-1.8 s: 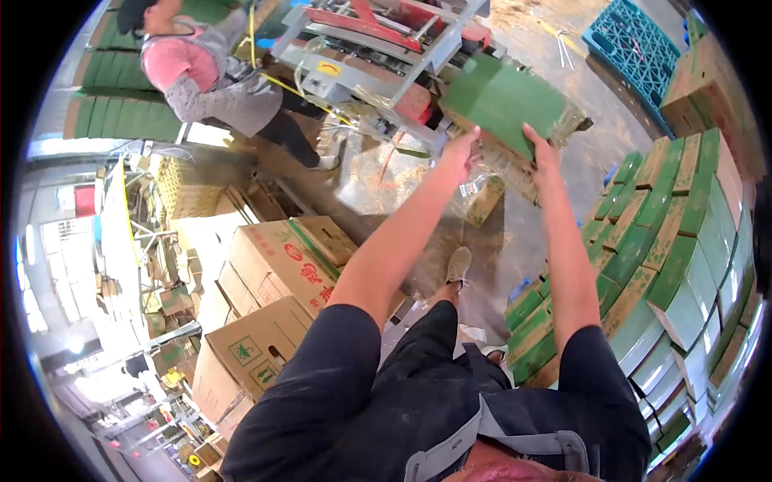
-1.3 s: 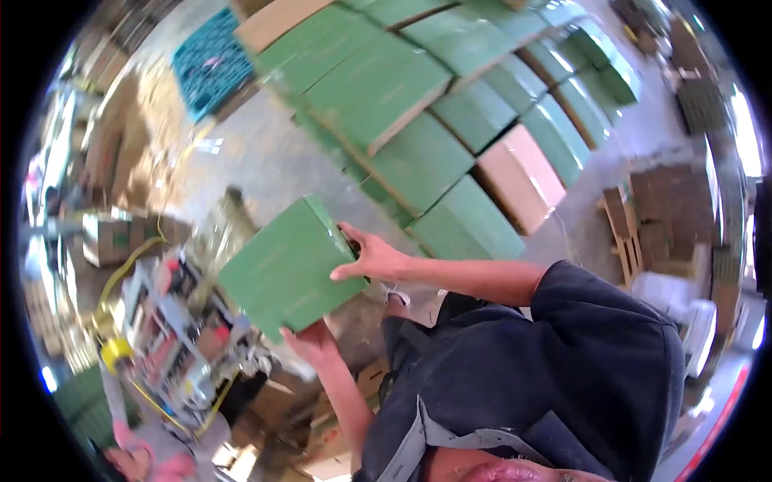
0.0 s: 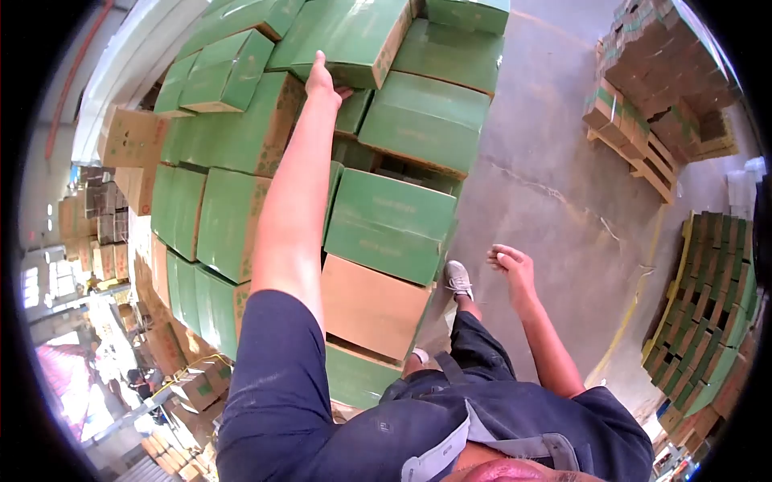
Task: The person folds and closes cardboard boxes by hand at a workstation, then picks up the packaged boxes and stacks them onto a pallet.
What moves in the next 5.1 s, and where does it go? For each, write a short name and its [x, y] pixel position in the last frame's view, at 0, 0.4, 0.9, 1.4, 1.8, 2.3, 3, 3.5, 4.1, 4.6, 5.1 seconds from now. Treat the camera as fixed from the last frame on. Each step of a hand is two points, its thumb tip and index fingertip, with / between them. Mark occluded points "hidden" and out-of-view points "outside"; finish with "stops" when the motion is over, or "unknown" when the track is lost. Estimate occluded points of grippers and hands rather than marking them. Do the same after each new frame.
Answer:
green cardboard box: [337, 353] [337, 353] [337, 353] [337, 353] [331, 352] [340, 353] [306, 404] [335, 320] [454, 59] [444, 51] [445, 53]
left hand: [323, 51]/[330, 69] [332, 89]/[329, 93] [300, 403]/[299, 394] [356, 390]/[357, 387] [341, 356]/[332, 369] [339, 361]/[340, 365] [307, 440]/[307, 425] [288, 406]/[291, 366] [347, 388]/[348, 374] [346, 382]/[348, 369] [346, 379]/[346, 364]
right hand: [500, 256]/[492, 248] [482, 241]/[475, 231] outside/[235, 470] [255, 478]/[250, 474] [315, 371]/[312, 363] [316, 374]/[314, 366] [293, 422]/[275, 391] [382, 341]/[370, 315] [496, 65]/[497, 60] [478, 54]/[492, 55] [503, 85]/[509, 89]

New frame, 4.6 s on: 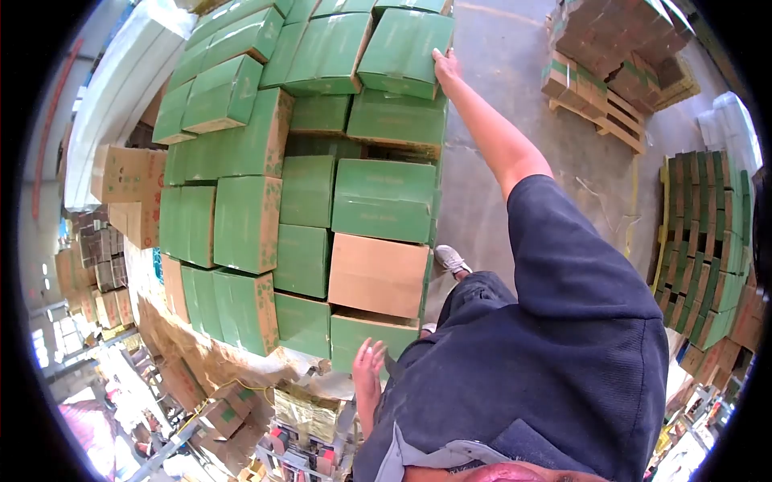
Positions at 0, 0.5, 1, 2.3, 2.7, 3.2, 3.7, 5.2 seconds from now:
green cardboard box: hidden hidden hidden hidden hidden hidden [307, 473] [293, 433]
left hand: [369, 349]/[369, 339] [369, 344]/[367, 333] [460, 418]/[484, 391] [426, 47]/[395, 38] [356, 58]/[323, 62] [374, 64]/[343, 61] [395, 358]/[386, 351] [307, 444]/[312, 438]
right hand: [433, 50]/[445, 49] [458, 72]/[465, 75] [543, 145]/[539, 156] outside outside [354, 16]/[345, 5] [305, 238]/[282, 235] [299, 407]/[304, 398]

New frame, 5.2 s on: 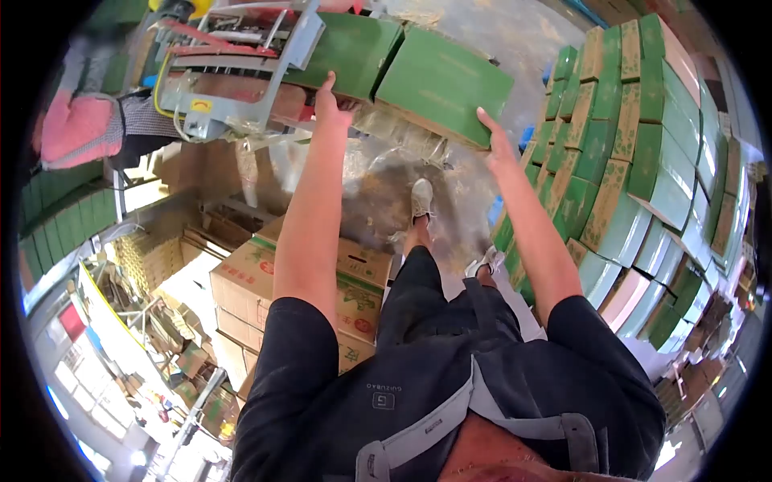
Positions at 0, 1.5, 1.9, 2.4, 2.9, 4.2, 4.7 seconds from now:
green cardboard box: [443, 87] [648, 363] [659, 339] [664, 337] [662, 330] stops
green cardboard box: [344, 54] [682, 309] [687, 297] [691, 310] [689, 301] stops
green cardboard box: hidden hidden hidden [387, 66] [387, 66] [648, 241] [631, 372]
green cardboard box: hidden hidden hidden hidden hidden [517, 235] [669, 338]
left hand: [334, 71]/[338, 79] [695, 296]/[689, 291] [674, 290]/[686, 263] [670, 311]/[670, 292] [603, 316]/[605, 305] [446, 229]/[441, 200] [672, 286]/[668, 270]
right hand: [480, 111]/[471, 111] [634, 358]/[633, 346] [634, 363]/[635, 362] [644, 336]/[651, 349] [643, 325]/[651, 313] [640, 296]/[627, 266] [596, 386]/[598, 369]

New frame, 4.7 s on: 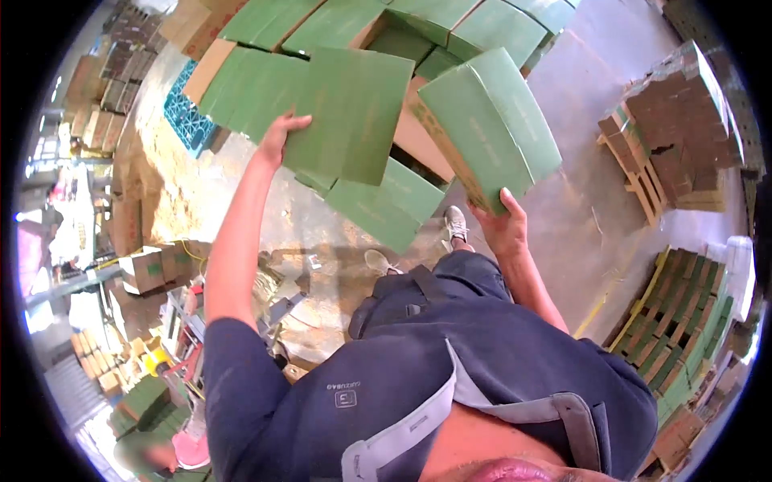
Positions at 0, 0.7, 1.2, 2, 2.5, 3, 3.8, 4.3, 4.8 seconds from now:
green cardboard box: [489, 127] [454, 119] [458, 115] [456, 100] stops
green cardboard box: [346, 116] [379, 66] [385, 62] hidden hidden hidden [383, 52] stops
green cardboard box: hidden [219, 303] [219, 303] [219, 303] [223, 298] [231, 274] [304, 160] [313, 149] [331, 140]
green cardboard box: hidden hidden hidden hidden [208, 328] [213, 308] [286, 274] [381, 221] [404, 193]
left hand: [309, 119]/[318, 109] [380, 102]/[354, 92] [390, 99]/[368, 93] [323, 268]/[322, 259] [230, 335]/[240, 331] [224, 316]/[230, 313] [299, 308]/[305, 296] [340, 268]/[324, 229] [322, 172]/[302, 159]
right hand: [503, 191]/[490, 179] [484, 145]/[500, 132] [495, 121]/[499, 114] [322, 207]/[314, 186] [228, 289]/[242, 266] [239, 272]/[250, 262] [323, 142]/[332, 110] [413, 251]/[411, 215] [428, 218]/[419, 221]

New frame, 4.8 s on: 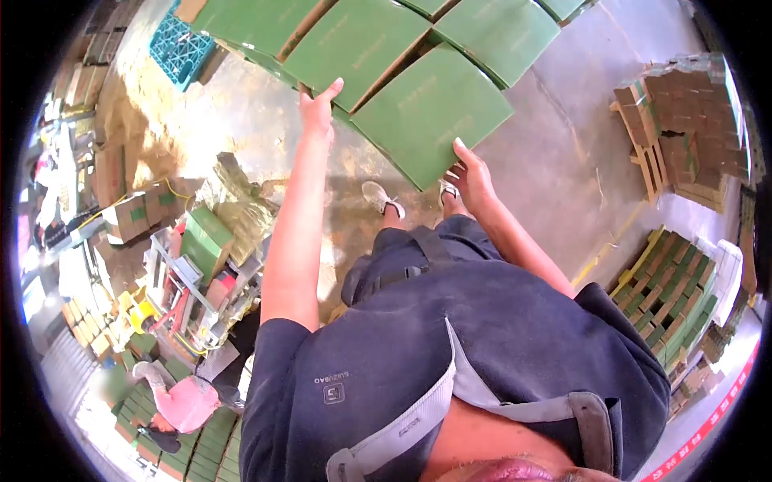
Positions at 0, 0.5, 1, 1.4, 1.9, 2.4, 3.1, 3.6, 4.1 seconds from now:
green cardboard box: [206, 242] [206, 242] [206, 242] [206, 242] [210, 204] [236, 178] [621, 13] hidden hidden
green cardboard box: hidden hidden hidden [191, 269] [197, 248] [210, 248] outside hidden hidden
left hand: [341, 82]/[316, 70] [338, 83]/[312, 73] [313, 243]/[312, 237] [226, 268]/[232, 269] [209, 256]/[214, 248] [225, 267]/[235, 247] outside unknown
right hand: [461, 144]/[447, 147] [468, 117]/[460, 125] [330, 152]/[334, 146] [224, 205]/[236, 178] [236, 188]/[244, 182] [269, 191]/[290, 123] [631, 62]/[623, 47] [659, 3]/[653, 1] outside

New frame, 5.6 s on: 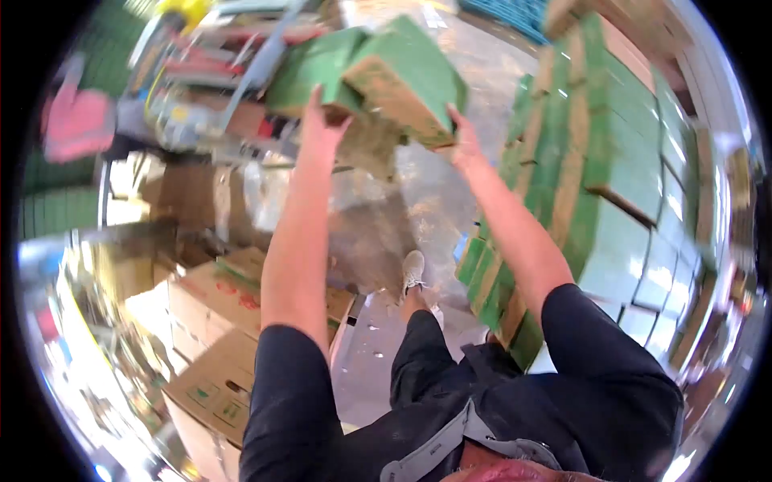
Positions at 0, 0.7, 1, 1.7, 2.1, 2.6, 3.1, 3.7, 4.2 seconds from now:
green cardboard box: [408, 80] [711, 312] [682, 365] [673, 347] [676, 347] hidden hidden hidden hidden
green cardboard box: [316, 75] [736, 246] [712, 314] [708, 317] [716, 327] hidden hidden hidden hidden
green cardboard box: hidden [319, 80] [319, 80] [319, 80] [319, 80] [319, 80] [319, 80] [376, 102] [490, 134]
green cardboard box: hidden hidden hidden hidden hidden hidden hidden [294, 77] [338, 85]
left hand: [316, 85]/[332, 93] [706, 258]/[700, 238] [707, 301]/[701, 298] [700, 313]/[693, 301] [691, 342]/[688, 331] [474, 208]/[471, 198] [277, 123]/[284, 131] [287, 94]/[295, 102] [332, 123]/[357, 123]
right hand: [448, 105]/[432, 105] [703, 362]/[702, 342] [666, 394]/[665, 384] [663, 376]/[659, 377] [659, 382]/[664, 379] [609, 265]/[605, 229] [371, 105]/[395, 109] [401, 113]/[402, 119] [524, 189]/[568, 173]

